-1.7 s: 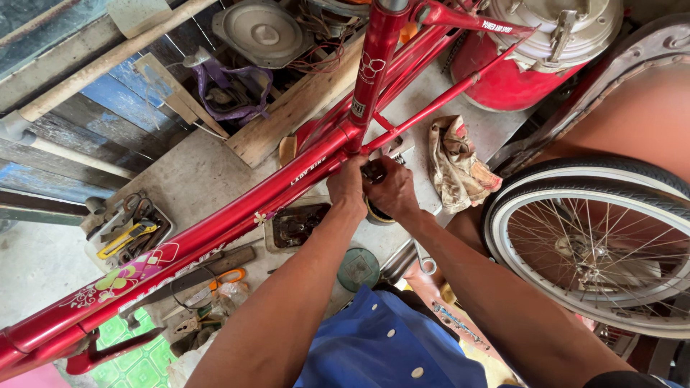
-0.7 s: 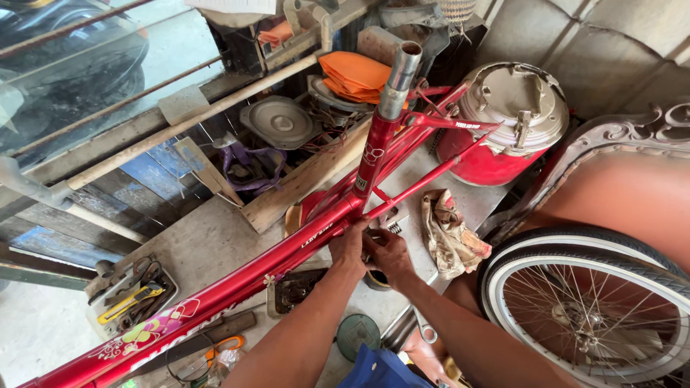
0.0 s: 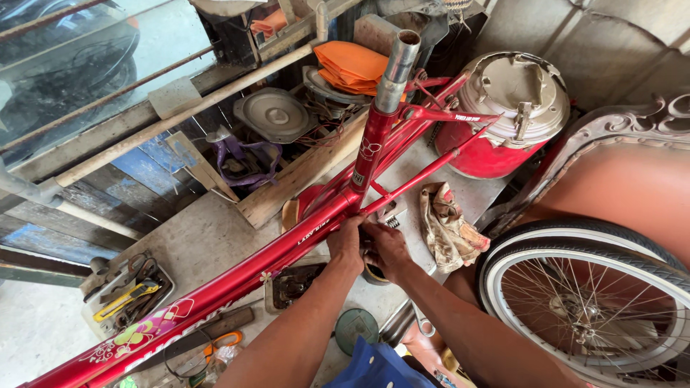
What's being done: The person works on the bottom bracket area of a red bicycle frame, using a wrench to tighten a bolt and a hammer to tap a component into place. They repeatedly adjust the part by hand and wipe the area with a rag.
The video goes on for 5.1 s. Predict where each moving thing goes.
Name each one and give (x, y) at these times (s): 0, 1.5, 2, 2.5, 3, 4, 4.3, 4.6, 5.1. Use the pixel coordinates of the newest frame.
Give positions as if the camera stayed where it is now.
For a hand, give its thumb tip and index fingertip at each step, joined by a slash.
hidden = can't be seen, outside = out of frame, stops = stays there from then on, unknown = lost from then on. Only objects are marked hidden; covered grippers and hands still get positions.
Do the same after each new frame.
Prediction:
right hand: (365, 224)/(360, 230) (363, 234)/(375, 226) (365, 228)/(364, 239) (364, 231)/(368, 232) stops

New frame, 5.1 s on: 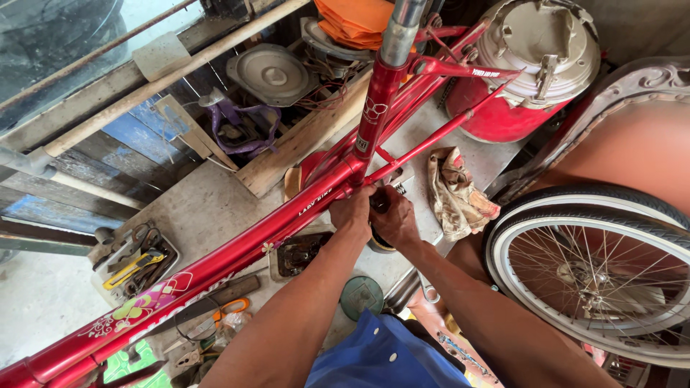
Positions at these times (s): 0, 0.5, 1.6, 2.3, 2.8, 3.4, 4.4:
left hand: (372, 184)/(357, 190) (378, 183)/(356, 197) (374, 187)/(362, 204) (378, 182)/(364, 200) (374, 183)/(360, 198) (363, 184)/(363, 201) (362, 186)/(362, 194)

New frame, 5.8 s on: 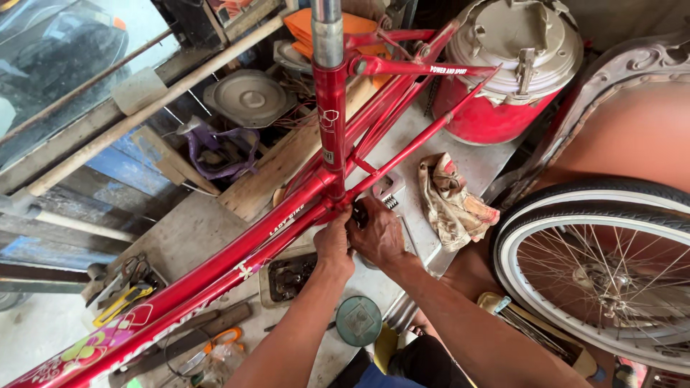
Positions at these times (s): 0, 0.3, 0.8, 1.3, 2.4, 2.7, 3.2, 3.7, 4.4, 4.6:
dark metal bottom bracket cup: (359, 214) (360, 217) (354, 223) (361, 206) (370, 205) (362, 203) (367, 209) (367, 212) (364, 209) (364, 207)
left hand: (347, 206)/(344, 208) (347, 202)/(346, 218) (345, 204)/(347, 204) (348, 197)/(344, 199) (359, 200)/(347, 210) (298, 115)/(293, 122) (320, 154)/(318, 163) (326, 162)/(328, 171) stops
right hand: (349, 216)/(357, 208) (351, 213)/(354, 217) (354, 202)/(352, 218) (349, 206)/(358, 197) (350, 207)/(361, 196) (349, 207)/(361, 198) (351, 212)/(361, 204) (353, 208)/(363, 204) (366, 193)/(357, 208) (364, 201)/(363, 211)

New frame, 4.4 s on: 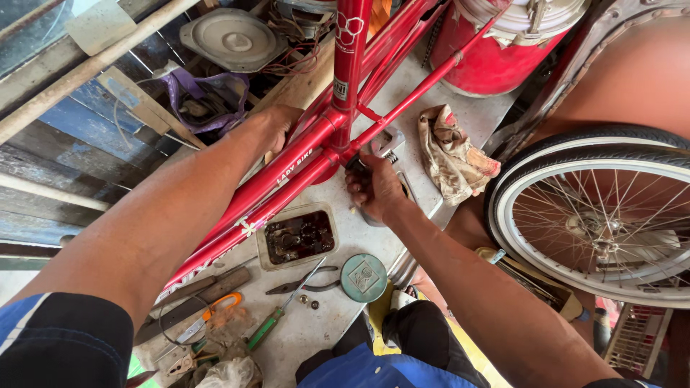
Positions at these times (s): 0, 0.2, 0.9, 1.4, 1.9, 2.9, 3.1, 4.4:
dark metal bottom bracket cup: (359, 169) (360, 166) (363, 167) (359, 175) (372, 174) (372, 177) (373, 177) (372, 164)
left hand: (314, 119)/(314, 131) (318, 122)/(318, 131) (320, 124)/(321, 134) (321, 126)/(321, 135) (317, 122)/(319, 129) (313, 120)/(313, 131) (318, 119)/(319, 129) (353, 190)/(343, 175)
right hand: (361, 152)/(352, 169) (360, 160)/(359, 171) (350, 168)/(357, 174) (356, 159)/(353, 174) (359, 177)/(366, 177) (359, 173)/(360, 178) (355, 175)/(364, 175) (355, 170)/(368, 162)

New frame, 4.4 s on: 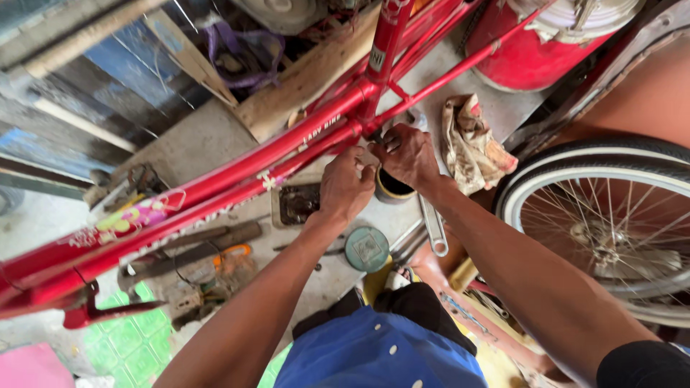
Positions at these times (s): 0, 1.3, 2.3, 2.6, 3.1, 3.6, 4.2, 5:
dark metal bottom bracket cup: (390, 143) (356, 214) (312, 190) (305, 191) hidden hidden hidden hidden
left hand: (368, 166)/(360, 150) (329, 248)/(316, 237) (323, 239)/(312, 229) (318, 236)/(306, 226) (318, 233)/(308, 223) (321, 239)/(310, 227) (307, 245)/(293, 232) (261, 249)/(251, 238)
right hand: (373, 147)/(387, 141) (343, 218)/(346, 210) (319, 213)/(311, 178) (306, 205)/(299, 169) (337, 201)/(341, 186) (343, 210)/(351, 198) (304, 225)/(305, 208) (295, 229)/(299, 213)

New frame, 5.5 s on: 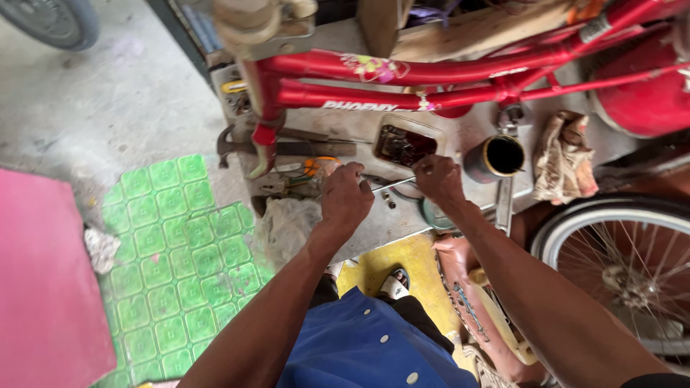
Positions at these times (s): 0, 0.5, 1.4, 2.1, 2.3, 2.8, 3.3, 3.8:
left hand: (364, 182)/(360, 169) (375, 209)/(371, 194) (347, 176)/(339, 159) (343, 183)/(337, 167) (341, 183)/(338, 166) (343, 182)/(339, 170) (349, 180)/(345, 167) (359, 188)/(353, 175)
right hand: (410, 161)/(413, 160) (406, 201)/(408, 195) (323, 111)/(325, 103) (269, 101)/(260, 86) (262, 99)/(252, 88) (263, 96)/(258, 91) (275, 79)/(283, 72) (296, 98)/(299, 89)

